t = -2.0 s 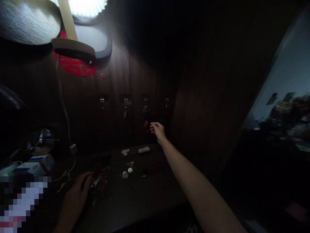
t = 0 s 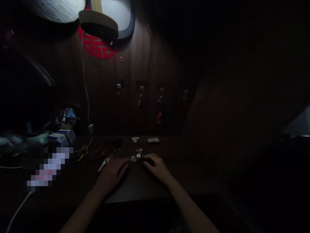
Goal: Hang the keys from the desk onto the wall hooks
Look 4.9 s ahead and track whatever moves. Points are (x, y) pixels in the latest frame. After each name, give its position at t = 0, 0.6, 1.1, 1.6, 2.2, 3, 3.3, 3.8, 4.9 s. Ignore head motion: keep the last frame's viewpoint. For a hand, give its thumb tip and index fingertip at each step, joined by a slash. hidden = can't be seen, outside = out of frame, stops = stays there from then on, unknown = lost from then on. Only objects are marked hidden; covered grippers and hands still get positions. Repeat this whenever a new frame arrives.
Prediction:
small key on black loop: (144, 161) (133, 169) (136, 166) (142, 159) (143, 156) (152, 148) (167, 141) (180, 130) (185, 109)
key on red and yellow braided cord: (107, 159) (107, 159) (107, 159) (107, 159) (107, 159) (94, 152) (97, 157) (91, 158) (98, 155)
left hand: (126, 166)/(129, 161) (129, 171)/(130, 170) (125, 164)/(127, 158) (112, 161)/(108, 155) (128, 156)/(125, 148) (107, 157)/(109, 154) (96, 157)/(99, 156) (72, 156)/(72, 153) (85, 154)/(88, 156)
right hand: (144, 163)/(141, 159) (135, 175)/(133, 171) (137, 168)/(134, 165) (142, 161)/(139, 158) (145, 157)/(142, 156) (154, 151)/(154, 149) (168, 142)/(169, 141) (181, 128)/(183, 126) (185, 103)/(187, 103)

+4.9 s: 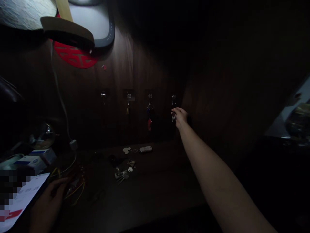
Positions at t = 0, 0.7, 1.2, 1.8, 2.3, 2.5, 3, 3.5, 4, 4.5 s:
small key on black loop: (174, 115) (173, 109) (173, 109) (173, 109) (173, 109) (173, 109) (173, 109) (173, 109) (173, 109) hidden
key on red and yellow braided cord: (76, 184) (74, 185) (75, 181) (90, 175) (105, 174) (113, 173) (107, 170) (119, 162) (150, 141) (173, 112)
left hand: (63, 179)/(68, 181) (66, 183)/(70, 181) (83, 184)/(85, 179) (90, 189)/(100, 180) (106, 185)/(116, 177) (113, 180)/(121, 171) (99, 156)/(100, 159) (114, 150)/(116, 149) (105, 171)/(110, 166) (75, 185)/(81, 181)
right hand: (173, 109)/(176, 108) (166, 131)/(167, 129) (143, 155)/(142, 154) (131, 169)/(126, 167) (135, 164)/(132, 164) (126, 172)/(124, 171) (130, 165)/(127, 167) (120, 154)/(118, 150) (149, 138)/(150, 135) (175, 104)/(175, 104)

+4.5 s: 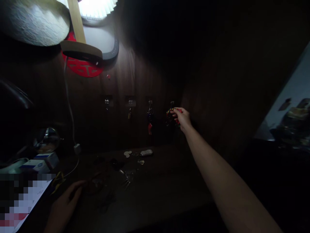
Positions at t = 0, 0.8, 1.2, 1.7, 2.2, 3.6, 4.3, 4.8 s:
key on red-orange strap: (96, 184) (96, 184) (96, 184) (96, 184) (96, 184) (115, 173) stops
left hand: (80, 187)/(85, 184) (83, 186)/(88, 184) (84, 187)/(88, 185) (83, 188)/(88, 185) (89, 188)/(90, 177) (117, 175)/(123, 172) (106, 173)/(109, 173) (111, 166)/(113, 167)
right hand: (173, 109)/(174, 109) (174, 118)/(174, 118) (165, 139)/(165, 137) (139, 157)/(137, 157) (126, 180)/(118, 179) (120, 176)/(116, 175) (121, 171)/(121, 172) (121, 172)/(123, 177)

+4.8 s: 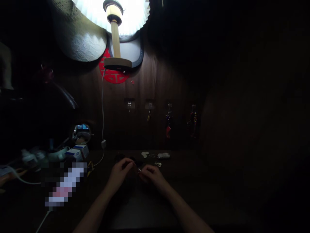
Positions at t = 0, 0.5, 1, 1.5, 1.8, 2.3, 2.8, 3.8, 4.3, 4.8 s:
key on red-orange strap: (137, 168) (138, 163) (137, 162) (138, 162) (137, 161) (139, 158) (172, 142) (195, 117) (194, 118) (193, 120)
left hand: (133, 163)/(134, 164) (136, 162)/(138, 161) (133, 160)/(136, 161) (136, 156)/(138, 156) (136, 156)/(137, 156) (133, 160)/(134, 154) (105, 177)/(107, 174) (106, 179)/(109, 178) stops
right hand: (142, 170)/(143, 175) (139, 162)/(139, 165) (142, 165)/(141, 164) (140, 160)/(134, 161) (141, 161)/(140, 161) (145, 160)/(146, 161) (172, 146)/(172, 146) (198, 117)/(195, 117) (199, 118)/(196, 118) (192, 130)/(191, 124)

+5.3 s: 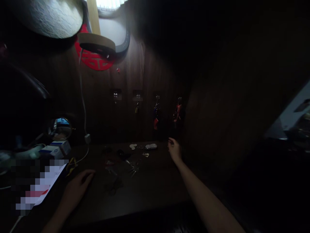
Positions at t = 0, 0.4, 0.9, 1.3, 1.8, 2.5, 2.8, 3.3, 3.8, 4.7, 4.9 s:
key on thin red cord: (109, 164) (109, 164) (109, 164) (109, 164) (111, 161) (129, 157) (133, 159) (133, 156) (135, 156) (165, 136) (175, 129)
left hand: (92, 174)/(95, 173) (92, 174)/(95, 173) (93, 173)/(98, 170) (105, 159)/(106, 157) (107, 156)/(108, 159) (128, 151)/(130, 153) (132, 154)/(134, 153) (130, 159)/(133, 152) (104, 165)/(108, 160) (95, 171)/(100, 170) (96, 171)/(100, 169)
right hand: (169, 143)/(167, 138) (150, 153)/(147, 151) (135, 164)/(128, 163) (134, 166)/(128, 166) (134, 165)/(129, 166) (133, 162)/(132, 157) (132, 162)/(132, 156) (133, 158)/(132, 159) (135, 157)/(134, 159) (165, 138)/(166, 139) (175, 131)/(175, 132)

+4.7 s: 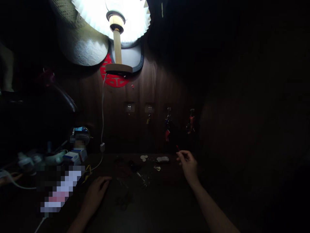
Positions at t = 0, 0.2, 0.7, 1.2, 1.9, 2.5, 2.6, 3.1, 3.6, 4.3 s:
key on thin red cord: (178, 150) (189, 143) (197, 124) (192, 122) (192, 126) stops
left hand: (108, 181)/(112, 180) (109, 181)/(112, 180) (108, 181)/(112, 180) (109, 181)/(112, 180) (108, 181)/(112, 180) (108, 181)/(112, 181) (108, 181)/(112, 181) (108, 180)/(111, 177) (117, 172)/(120, 164) (115, 180)/(118, 173)
right hand: (178, 152)/(179, 153) (189, 145)/(190, 146) (197, 122)/(198, 125) (193, 123)/(192, 124) (189, 136)/(192, 127) (157, 164)/(154, 154) (155, 167)/(150, 158) (151, 174)/(143, 169) (151, 176)/(143, 171) (151, 176)/(143, 173)

